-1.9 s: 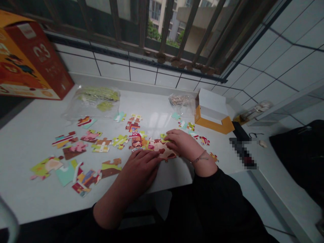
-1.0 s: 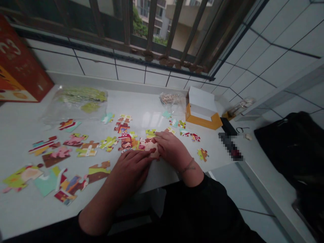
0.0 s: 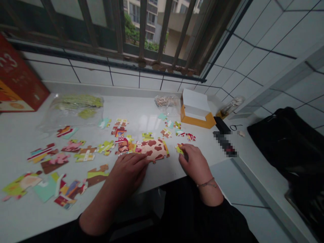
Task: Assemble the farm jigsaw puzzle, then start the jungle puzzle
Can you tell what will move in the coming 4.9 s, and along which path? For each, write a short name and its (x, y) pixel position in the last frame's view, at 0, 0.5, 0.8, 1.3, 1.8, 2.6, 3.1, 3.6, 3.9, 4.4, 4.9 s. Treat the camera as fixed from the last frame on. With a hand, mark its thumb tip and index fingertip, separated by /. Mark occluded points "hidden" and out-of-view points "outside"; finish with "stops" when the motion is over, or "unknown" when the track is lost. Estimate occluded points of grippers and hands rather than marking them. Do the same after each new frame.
left hand: (143, 166)/(150, 163) (148, 178)/(153, 174) (152, 184)/(155, 179) (149, 187)/(150, 184) (148, 187)/(150, 185) (150, 184)/(151, 182) (149, 186)/(150, 183) (116, 169)/(119, 163) (131, 170)/(134, 161) (130, 170)/(133, 162) (130, 168)/(133, 160)

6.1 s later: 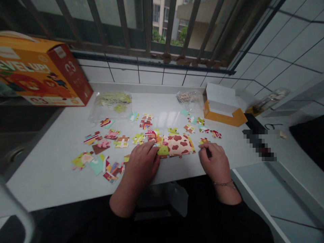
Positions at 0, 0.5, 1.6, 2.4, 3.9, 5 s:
brown and green fence puzzle piece: (189, 129) (189, 129) (189, 129) (189, 129) (170, 159) (174, 159)
left hand: (157, 156)/(159, 150) (157, 157)/(159, 153) (156, 157)/(159, 153) (153, 157)/(158, 154) (158, 157)/(161, 152) (176, 164)/(174, 166)
right hand: (204, 149)/(200, 148) (204, 150)/(200, 148) (204, 149)/(200, 148) (211, 145)/(215, 139) (179, 165)/(176, 152) (182, 157)/(181, 153)

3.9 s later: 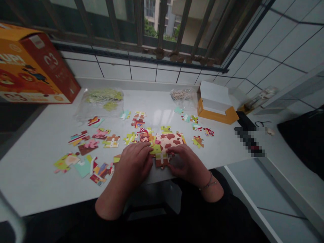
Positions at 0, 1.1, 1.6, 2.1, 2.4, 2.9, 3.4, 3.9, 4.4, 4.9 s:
brown and green fence puzzle piece: (162, 159) (166, 158) (187, 154) (176, 162) (171, 162) (167, 163) (170, 162) (180, 161) (179, 161) (184, 158)
left hand: (149, 157)/(153, 152) (168, 163)/(166, 165) (167, 164)/(170, 159) (172, 170)/(173, 158) (165, 168)/(167, 160) (161, 169)/(164, 163) (165, 169)/(167, 164) (174, 168)/(177, 164) (175, 168)/(177, 166) (175, 170)/(177, 161)
right hand: (171, 165)/(168, 152) (174, 157)/(173, 152) (191, 149)/(188, 148) (181, 159)/(180, 156) (179, 157)/(179, 156) (180, 159)/(181, 156) (180, 168)/(184, 159) (183, 168)/(183, 161) (184, 168)/(183, 161) (188, 165)/(186, 157)

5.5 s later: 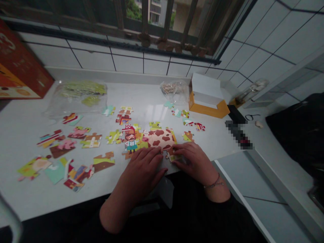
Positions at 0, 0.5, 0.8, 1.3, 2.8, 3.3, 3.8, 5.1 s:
green and cream puzzle piece: (34, 167) (34, 167) (34, 167) (34, 167) hidden (33, 169) hidden (21, 169)
left hand: (163, 169)/(165, 158) (162, 168)/(164, 160) (162, 168)/(163, 160) (161, 168)/(161, 166) (78, 165)/(75, 154) (37, 166)/(36, 165) unknown
right hand: (174, 162)/(173, 156) (177, 160)/(172, 154) (176, 157)/(172, 154) stops

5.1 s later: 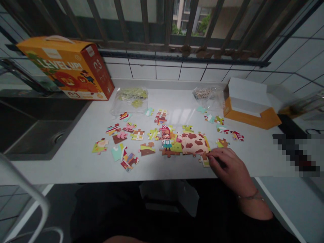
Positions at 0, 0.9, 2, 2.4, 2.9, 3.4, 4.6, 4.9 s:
brown and green fence puzzle piece: (161, 113) (161, 113) (162, 110) (181, 143) (193, 151) (191, 151) (198, 157) (196, 159)
right hand: (211, 158)/(208, 157) (210, 158)/(208, 157) (211, 155)/(209, 158) (212, 155)/(210, 158) (211, 155)/(210, 158) (211, 159)/(208, 155) (201, 165)/(200, 151) (198, 166)/(197, 151)

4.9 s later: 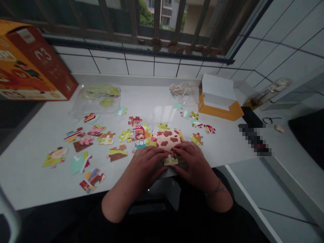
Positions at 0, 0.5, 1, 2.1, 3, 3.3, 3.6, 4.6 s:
green puzzle piece with cream fence: (106, 138) (106, 138) (106, 138) (106, 138) (106, 139) (108, 136) (157, 159) (160, 165)

